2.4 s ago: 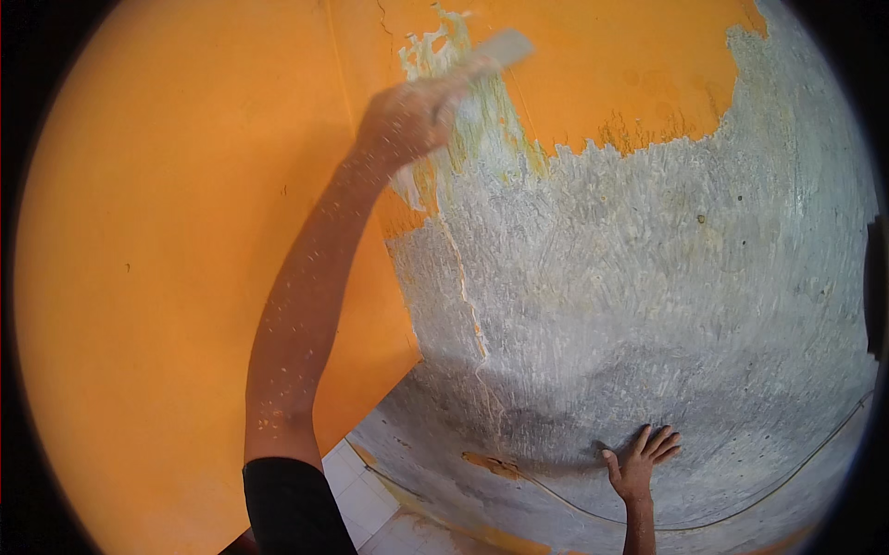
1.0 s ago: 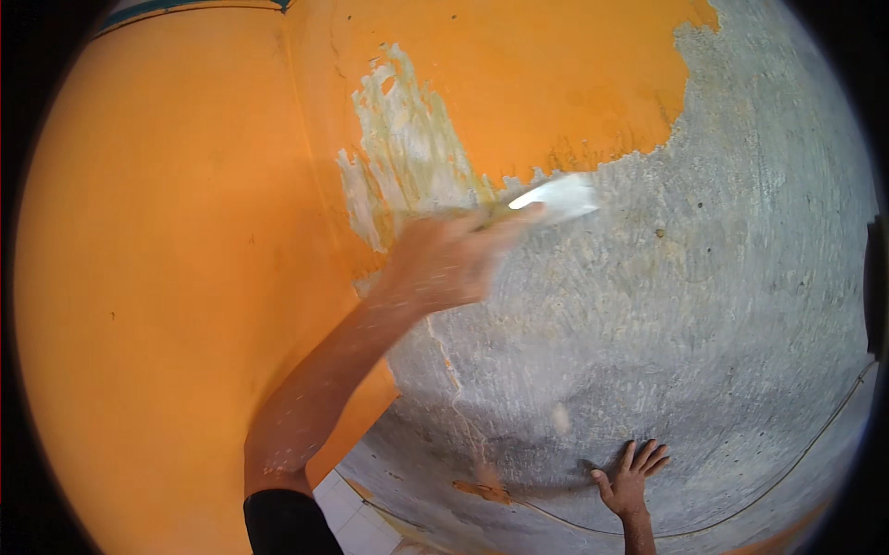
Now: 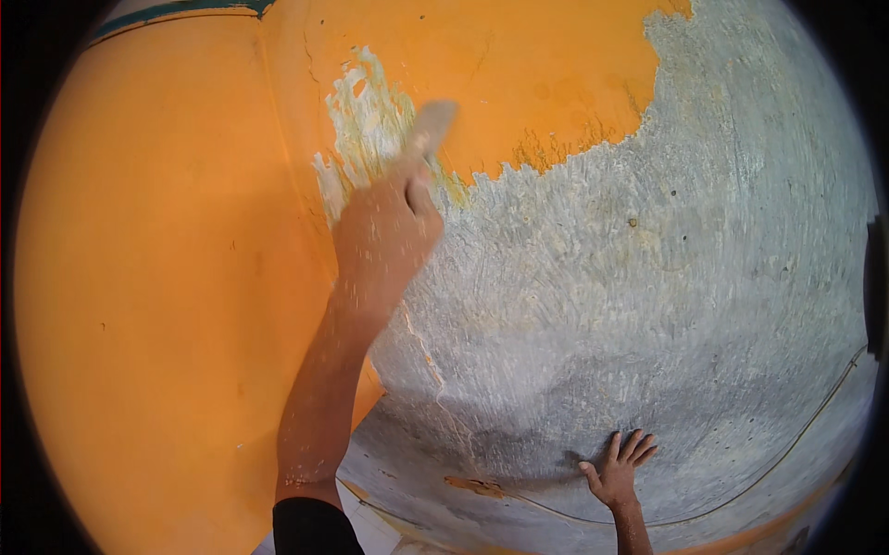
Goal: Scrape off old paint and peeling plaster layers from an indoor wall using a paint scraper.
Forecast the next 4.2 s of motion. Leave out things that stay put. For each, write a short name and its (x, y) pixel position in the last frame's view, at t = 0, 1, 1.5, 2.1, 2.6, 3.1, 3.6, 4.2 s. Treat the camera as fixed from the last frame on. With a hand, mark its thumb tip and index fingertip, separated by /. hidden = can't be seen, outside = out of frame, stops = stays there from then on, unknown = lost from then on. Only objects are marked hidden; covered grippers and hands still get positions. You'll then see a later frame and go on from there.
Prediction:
metal paint scraper: (424, 139) (372, 121) (343, 118) (330, 122) (330, 169) (312, 162) (331, 162) (319, 182)
left hand: (411, 169)/(413, 145) (365, 135)/(364, 121) (342, 150)/(345, 128) (336, 151)/(331, 131) (331, 208)/(333, 182) (311, 198)/(319, 181) (323, 185)/(328, 169) (322, 200)/(320, 184)

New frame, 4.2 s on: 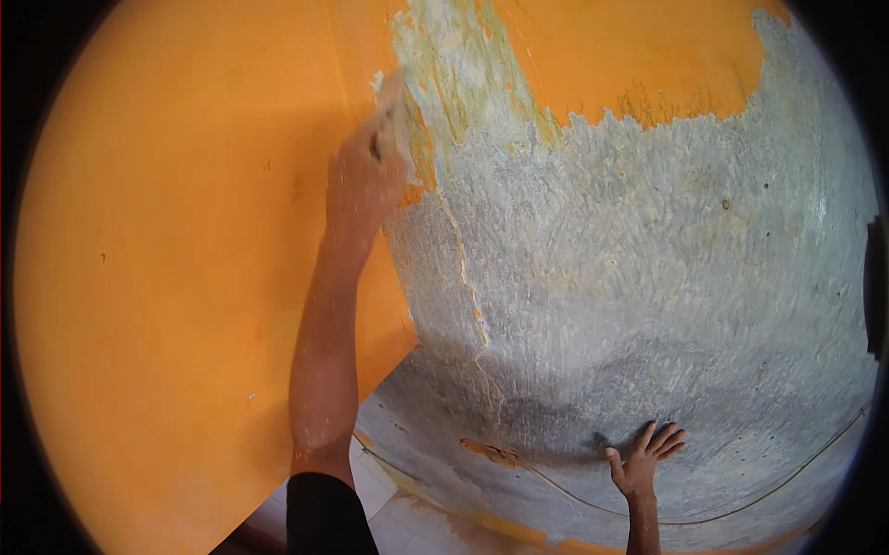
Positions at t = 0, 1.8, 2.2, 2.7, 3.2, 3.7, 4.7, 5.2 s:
metal paint scraper: (389, 100) (365, 76) (397, 106) (346, 92) (346, 99) (431, 93) (578, 354) (615, 222)
left hand: (391, 119)/(388, 103) (366, 106)/(369, 83) (385, 122)/(389, 107) (353, 120)/(360, 108) (364, 125)/(367, 112) (436, 147)/(431, 120) (592, 407)/(575, 366) (527, 430)/(500, 406)

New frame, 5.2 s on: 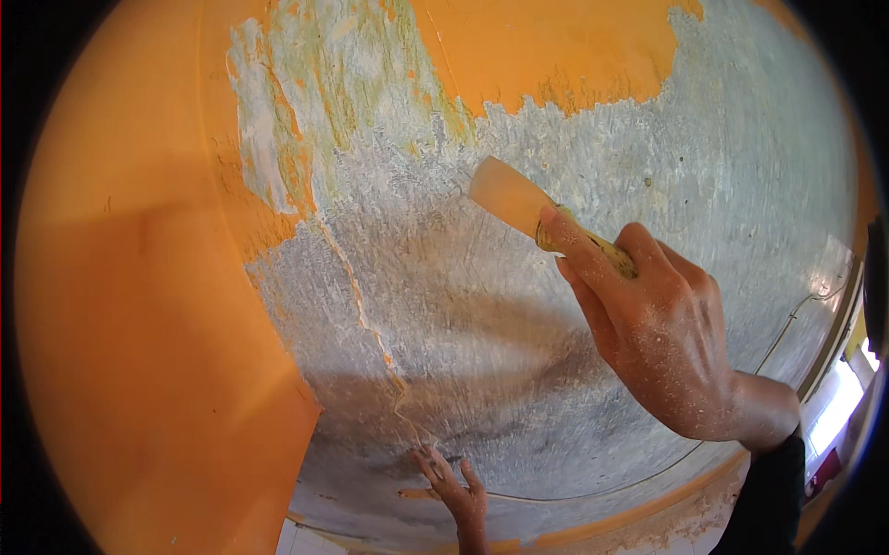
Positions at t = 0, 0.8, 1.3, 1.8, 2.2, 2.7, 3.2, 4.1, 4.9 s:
metal paint scraper: (542, 219) (520, 165) (522, 176) (572, 187) (706, 161) (703, 116) (694, 95) (705, 77) (698, 83)
right hand: (587, 281)/(564, 219) (569, 197)/(554, 157) (565, 208)/(555, 173) (629, 228)/(622, 182) (726, 203)/(723, 167) (726, 140)/(723, 134) (720, 113)/(713, 101) (725, 111)/(721, 113) (728, 106)/(723, 99)

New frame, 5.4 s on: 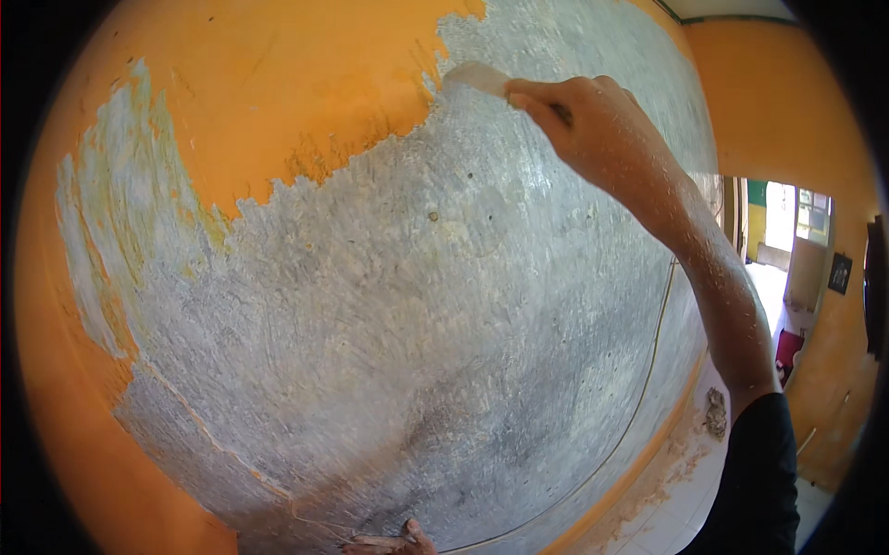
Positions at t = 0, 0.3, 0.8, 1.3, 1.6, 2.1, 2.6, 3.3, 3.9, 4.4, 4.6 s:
metal paint scraper: (495, 85) (498, 60) (488, 57) (481, 60) (483, 70) (487, 59) (484, 44) (478, 89) (467, 90) (453, 86) (509, 105)
right hand: (528, 88)/(527, 91) (523, 74)/(523, 72) (521, 76)/(518, 72) (505, 71)/(504, 63) (511, 72)/(508, 65) (513, 56)/(513, 58) (510, 48)/(511, 53) (508, 95)/(509, 89) (496, 101)/(499, 88) (491, 109)/(484, 97) (540, 117)/(537, 111)

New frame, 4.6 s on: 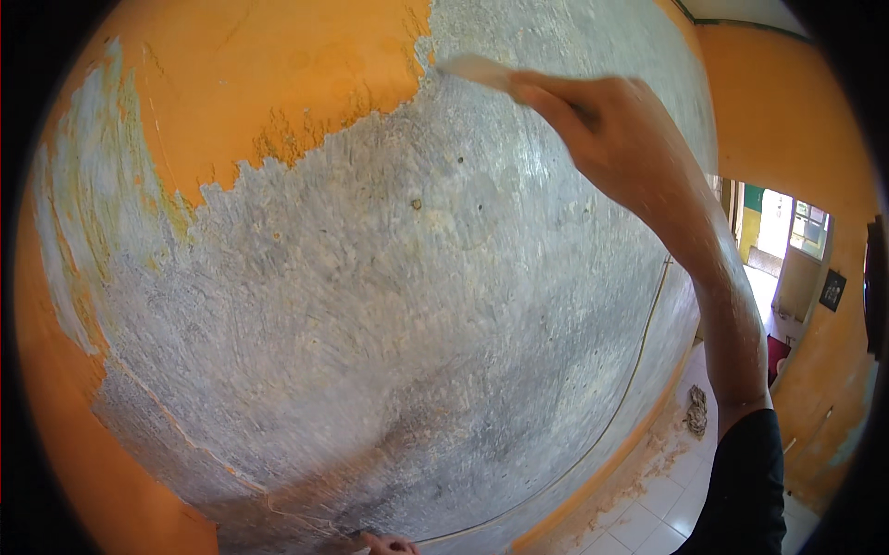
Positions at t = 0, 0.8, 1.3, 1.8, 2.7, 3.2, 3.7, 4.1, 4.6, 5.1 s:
metal paint scraper: (493, 76) (455, 79) (459, 70) (448, 65) (544, 44) (536, 13) outside outside outside outside
left hand: (365, 535)/(385, 528) (415, 480)/(457, 476) (421, 475)/(455, 477) (423, 480)/(451, 482) (416, 483)/(436, 482) (414, 483)/(436, 483) (419, 481)/(440, 480) (408, 479)/(435, 484) (414, 480)/(450, 490) (423, 477)/(460, 488)
right hand: (529, 91)/(525, 85) (498, 94)/(496, 81) (506, 97)/(503, 89) (495, 93)/(498, 107) (576, 64)/(570, 59) (565, 36)/(558, 31) (536, 10)/(533, 12) outside/(532, 4) outside/(539, 8) outside/(547, 15)

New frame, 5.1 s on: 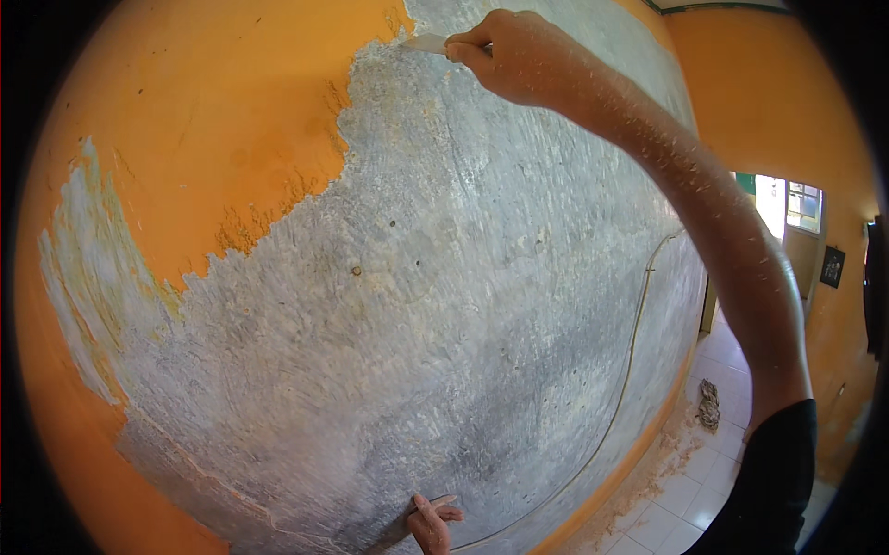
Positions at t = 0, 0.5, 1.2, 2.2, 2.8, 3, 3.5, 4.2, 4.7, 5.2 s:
metal paint scraper: (436, 46) (445, 50) (438, 31) (436, 29) (444, 19) (426, 31) (426, 30) (426, 28) (425, 20) hidden
left hand: (417, 497)/(454, 507) (416, 492)/(453, 499) (436, 487)/(466, 490) (452, 493)/(469, 501) (456, 497)/(467, 498) stops
right hand: (460, 49)/(487, 59) (467, 52)/(474, 52) (463, 30)/(483, 41) (458, 23)/(477, 25) (461, 19)/(482, 19) (449, 29)/(466, 30) (449, 20)/(478, 25) (450, 19)/(467, 20) (445, 17)/(467, 20) (447, 7)/(470, 10)

